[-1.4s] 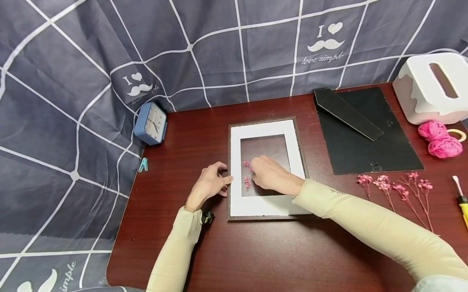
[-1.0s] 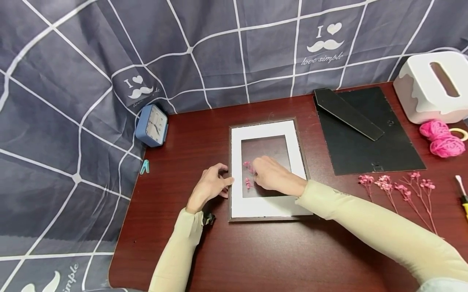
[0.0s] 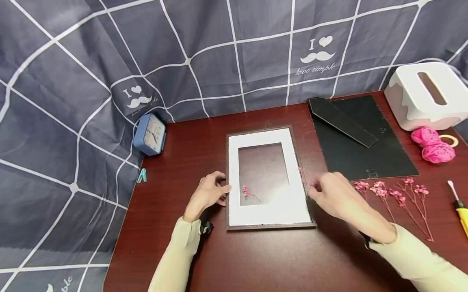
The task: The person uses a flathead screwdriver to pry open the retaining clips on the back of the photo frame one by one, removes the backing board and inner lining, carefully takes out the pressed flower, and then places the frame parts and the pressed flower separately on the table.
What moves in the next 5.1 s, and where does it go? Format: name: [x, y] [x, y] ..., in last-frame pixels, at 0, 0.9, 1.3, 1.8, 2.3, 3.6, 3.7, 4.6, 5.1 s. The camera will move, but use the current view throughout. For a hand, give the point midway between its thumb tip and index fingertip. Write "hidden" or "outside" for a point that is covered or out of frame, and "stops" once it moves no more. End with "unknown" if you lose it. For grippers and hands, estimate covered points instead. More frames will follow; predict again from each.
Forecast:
small pink pressed flower sprig: [303, 176] [345, 192] stops
small pink pressed flower sprig: [248, 193] [248, 193] [248, 193] [248, 193] [248, 193] [247, 191] [246, 191] [306, 191] [337, 198]
right hand: [314, 193] [356, 206] [358, 207] [353, 200] [291, 191] [259, 195] [259, 195] [312, 203] [345, 206]

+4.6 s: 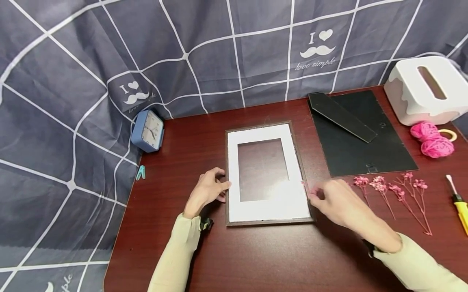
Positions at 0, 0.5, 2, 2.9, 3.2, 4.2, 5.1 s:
small pink pressed flower sprig: [306, 187] [337, 193] hidden [337, 192] stops
white photo mat: [264, 172] [264, 172] [264, 172] [263, 170] [262, 169] [186, 151] [187, 153]
left hand: [231, 178] [231, 179] [235, 192] [242, 193] [235, 193] [162, 183] [161, 183]
right hand: [312, 199] [344, 202] [309, 194] stops

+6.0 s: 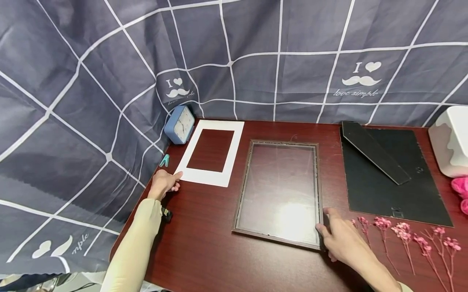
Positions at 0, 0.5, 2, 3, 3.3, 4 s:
brown wooden photo frame: [281, 192] [281, 192] [285, 213] [281, 218] [273, 229] [270, 239]
clear plastic pane: [281, 192] [281, 192] [286, 214] [330, 208] [330, 163] [298, 154]
left hand: [183, 178] [183, 178] [254, 223] [246, 235] [236, 244] [227, 253]
right hand: [323, 217] [323, 216] [334, 252] [396, 241] [397, 183] [340, 130]

